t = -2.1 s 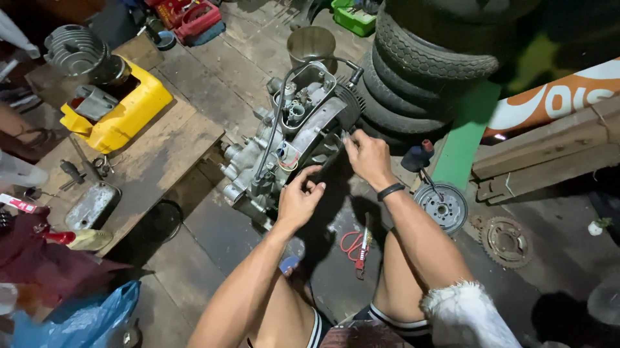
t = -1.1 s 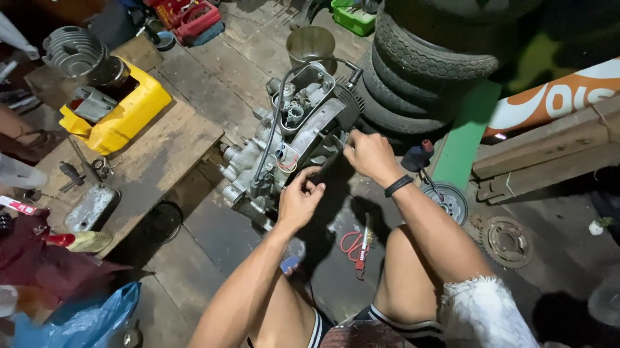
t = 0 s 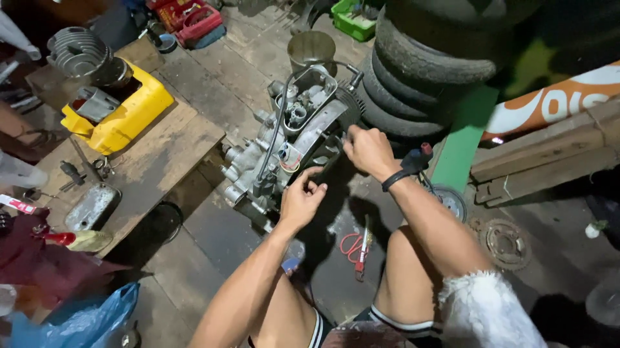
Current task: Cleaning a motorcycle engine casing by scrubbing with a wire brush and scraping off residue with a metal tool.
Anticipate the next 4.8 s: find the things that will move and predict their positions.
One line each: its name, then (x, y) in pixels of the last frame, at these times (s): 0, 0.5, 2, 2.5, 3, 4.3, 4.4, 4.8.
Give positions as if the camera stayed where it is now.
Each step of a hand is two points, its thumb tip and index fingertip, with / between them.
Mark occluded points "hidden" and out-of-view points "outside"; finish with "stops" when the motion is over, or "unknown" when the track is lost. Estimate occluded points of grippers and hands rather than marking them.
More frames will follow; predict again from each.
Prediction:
small metal hand tool: (345, 139) (346, 138) (341, 140) (345, 134) (345, 132) (344, 127) (345, 123) (357, 128)
left hand: (322, 191)/(320, 175) (323, 190)/(320, 174) (321, 188)/(319, 172) (321, 186)/(319, 170) (322, 184)/(320, 169) (320, 177)/(320, 163) (320, 179)/(320, 163) (321, 183)/(320, 166)
right hand: (349, 139)/(354, 140) (350, 135)/(355, 136) (349, 140)/(352, 138) (350, 133)/(352, 131) (348, 132)/(351, 131) (348, 129)/(351, 128) (350, 124)/(355, 121) (360, 134)/(364, 134)

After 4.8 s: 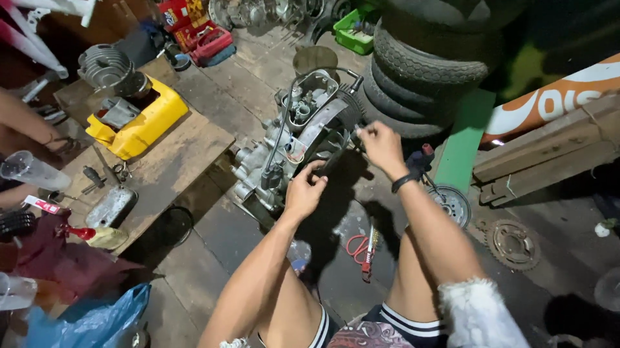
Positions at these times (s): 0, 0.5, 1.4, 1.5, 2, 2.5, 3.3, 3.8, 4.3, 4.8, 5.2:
small metal hand tool: (358, 130) (359, 139) (346, 139) (345, 145) (346, 141) (347, 139) (345, 141) (344, 142) (359, 128) (353, 136) (344, 135)
right hand: (361, 135)/(365, 136) (362, 148)/(363, 143) (350, 144)/(354, 144) (349, 151)/(355, 150) (350, 149)/(355, 148) (348, 150)/(356, 150) (351, 148)/(353, 145) (352, 152)/(357, 149) (359, 139)/(364, 139) (358, 141)/(363, 142) (350, 144)/(354, 143)

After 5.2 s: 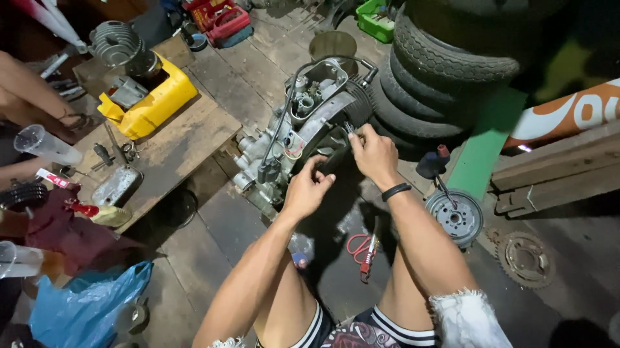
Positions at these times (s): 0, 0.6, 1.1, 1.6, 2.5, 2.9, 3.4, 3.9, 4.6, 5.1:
small metal hand tool: (350, 130) (352, 133) (362, 149) (359, 126) (350, 130) stops
left hand: (331, 180)/(324, 163) (331, 186)/(325, 166) (331, 183)/(325, 164) (337, 214)/(338, 195) (340, 216)/(340, 197) stops
right hand: (356, 140)/(360, 139) (354, 140)/(358, 138) (363, 158)/(364, 157) (367, 130)/(371, 130) (353, 131)/(360, 132) (356, 129)/(361, 132) (355, 138)/(361, 139) (358, 132)/(361, 135) (357, 134)/(360, 138) (360, 137)/(362, 138)

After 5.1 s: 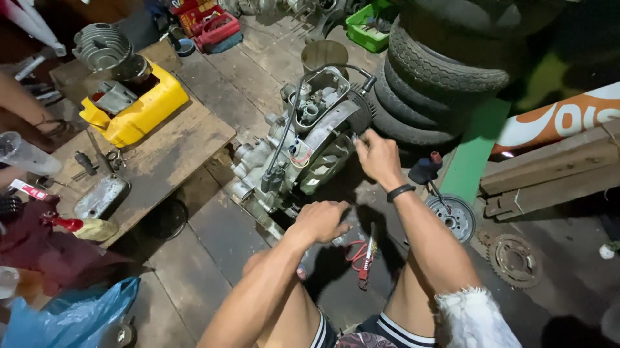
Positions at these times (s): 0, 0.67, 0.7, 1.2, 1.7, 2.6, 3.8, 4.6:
small metal hand tool: (355, 138) (356, 141) (355, 141) (358, 148) (356, 151) (354, 146) (353, 146) (351, 142)
right hand: (360, 146)/(362, 147) (363, 144)/(365, 145) (362, 144)/(365, 146) (366, 151)/(370, 152) (363, 165)/(368, 165) (360, 150)/(365, 152) (358, 149)/(363, 151) (354, 147)/(360, 147)

